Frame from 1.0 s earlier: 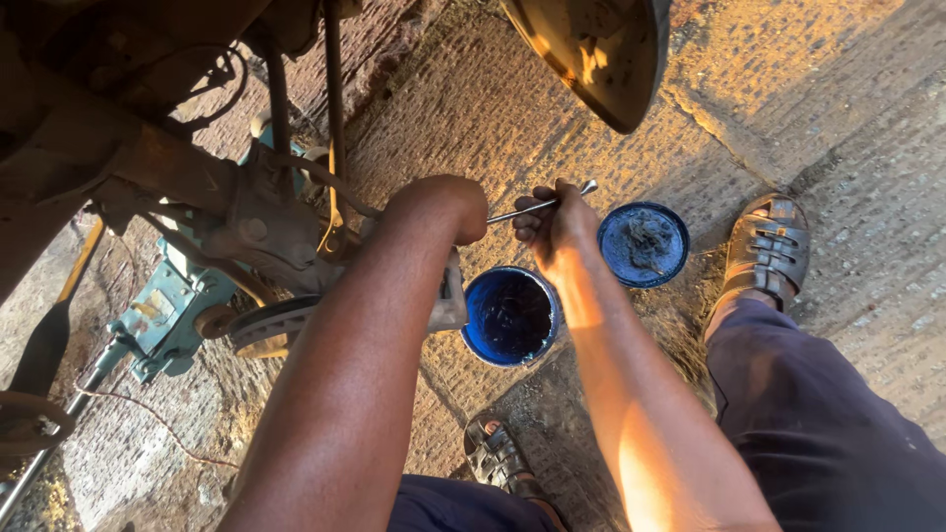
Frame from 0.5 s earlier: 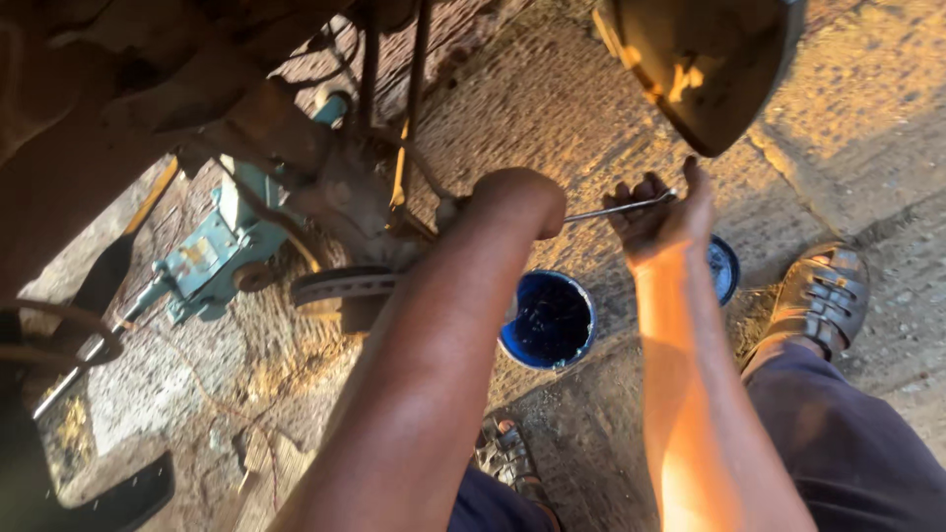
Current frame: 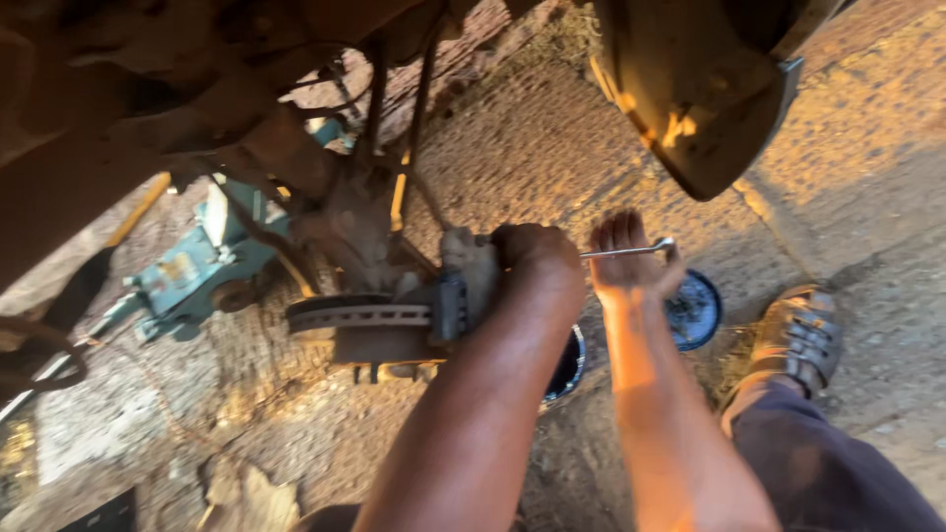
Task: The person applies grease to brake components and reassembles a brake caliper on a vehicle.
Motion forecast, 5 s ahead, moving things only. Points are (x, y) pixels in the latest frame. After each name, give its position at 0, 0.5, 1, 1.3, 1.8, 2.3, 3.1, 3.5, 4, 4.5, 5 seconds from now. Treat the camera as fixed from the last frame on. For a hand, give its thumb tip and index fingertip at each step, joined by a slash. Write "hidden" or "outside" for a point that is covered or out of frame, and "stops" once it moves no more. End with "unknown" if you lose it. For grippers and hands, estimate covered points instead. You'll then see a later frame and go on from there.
silver wrench: (606, 253) (608, 247) (619, 259) (631, 245) (606, 230) (614, 236) (628, 238) (537, 242) (539, 230) (561, 189) (580, 124)
brake disc and caliper hub assembly: (377, 325) (377, 325) (377, 325) (377, 325) (377, 325) (377, 325) (377, 325) (366, 321) (370, 312) (380, 312) (403, 297)
left hand: (556, 276)/(549, 259) (557, 290)/(548, 272) (560, 289)/(552, 274) (605, 270)/(599, 252) (227, 258)/(262, 250) (305, 250)/(321, 243) (232, 264)/(260, 250) (304, 250)/(331, 254) (318, 249)/(334, 252) (314, 268)/(334, 276) (330, 302)/(353, 318)
right hand: (669, 235)/(632, 214) (667, 248)/(643, 225) (691, 230)/(653, 212) (696, 237)/(651, 233) (686, 201)/(649, 206) (690, 210)/(657, 213) (642, 236)/(618, 227) (530, 249)/(535, 241) (533, 221)/(527, 221) (545, 173)/(536, 177) (566, 111)/(555, 128)

